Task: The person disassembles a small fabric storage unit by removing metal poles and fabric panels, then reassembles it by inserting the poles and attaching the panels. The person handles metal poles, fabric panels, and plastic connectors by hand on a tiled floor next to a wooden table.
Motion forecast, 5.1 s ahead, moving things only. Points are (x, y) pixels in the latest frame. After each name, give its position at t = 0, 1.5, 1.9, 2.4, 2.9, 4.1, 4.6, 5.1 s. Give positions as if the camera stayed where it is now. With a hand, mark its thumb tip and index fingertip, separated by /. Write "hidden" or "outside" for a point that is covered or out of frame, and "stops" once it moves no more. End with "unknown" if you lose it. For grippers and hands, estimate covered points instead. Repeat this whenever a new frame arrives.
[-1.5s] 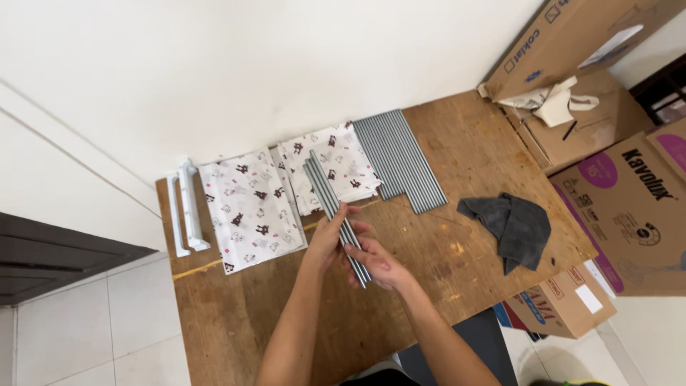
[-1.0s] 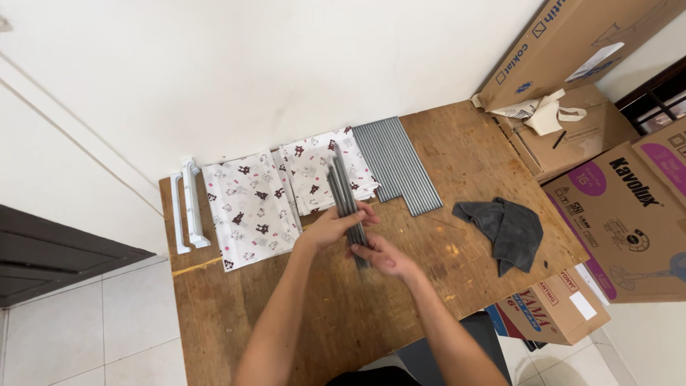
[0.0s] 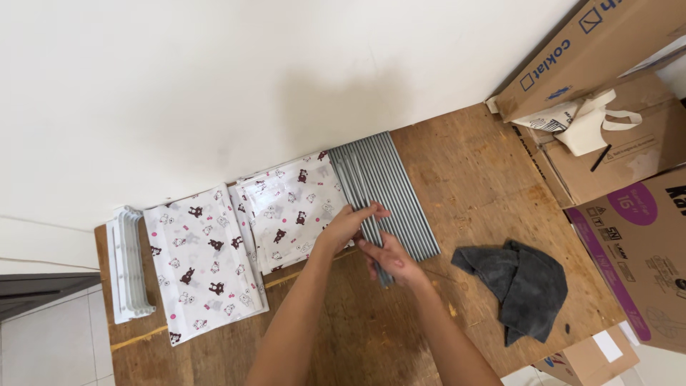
bundle of gray metal poles: (368, 223) (365, 200) (361, 201) (357, 195) (354, 194) hidden hidden hidden
left hand: (373, 203)/(379, 214) (365, 208)/(359, 192) (370, 228)/(365, 197) (369, 256)/(361, 210) (374, 251)/(359, 208) (294, 245)/(290, 249) outside outside
right hand: (360, 242)/(364, 245) (373, 208)/(375, 189) (378, 211)/(375, 192) (379, 222)/(374, 205) (373, 217)/(371, 203) (326, 225)/(327, 220) outside/(108, 360) outside

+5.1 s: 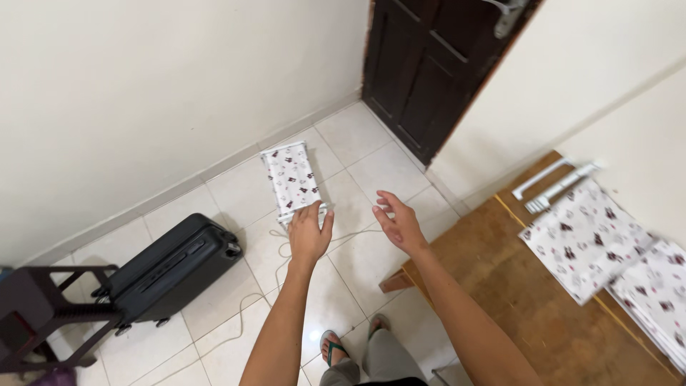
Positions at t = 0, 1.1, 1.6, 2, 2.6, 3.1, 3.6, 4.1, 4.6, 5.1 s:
white bear-print fabric storage rack: (293, 183) (302, 179) (315, 157) (459, 141) (663, 342) (672, 342) outside outside (683, 381) (678, 379)
left hand: (330, 213)/(319, 202) (292, 199)/(280, 202) (283, 181)/(279, 181) (378, 135)/(375, 144) (645, 264)/(647, 234) (610, 297)/(612, 282) (576, 290)/(597, 289) (576, 350)/(601, 325) (578, 328)/(578, 313) (567, 301)/(568, 300)
right hand: (375, 208)/(380, 192) (322, 194)/(329, 190) (339, 182)/(339, 178) (456, 220)/(455, 217) (606, 359)/(597, 364) (608, 332)/(598, 329) (602, 346)/(619, 327) (570, 351)/(581, 339) (563, 331)/(566, 329) (615, 301)/(619, 278)

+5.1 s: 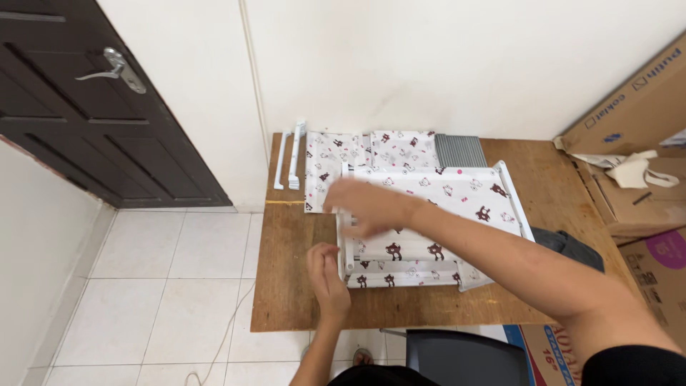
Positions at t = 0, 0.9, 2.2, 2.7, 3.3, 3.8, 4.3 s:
white bear-print fabric storage rack: (431, 220) (432, 217) (413, 209) (392, 202) (383, 197) (380, 202) (382, 206)
left hand: (329, 256)/(336, 250) (342, 177)/(346, 168) (367, 156)/(363, 135) (527, 247)/(522, 229) (504, 256)/(484, 232) (515, 255)/(495, 232) (479, 168)/(467, 156)
right hand: (341, 230)/(332, 212) (350, 176)/(355, 173) (528, 174)/(526, 175) (506, 251)/(489, 239) (480, 249)/(483, 231) (492, 249)/(477, 236) (459, 177)/(450, 166)

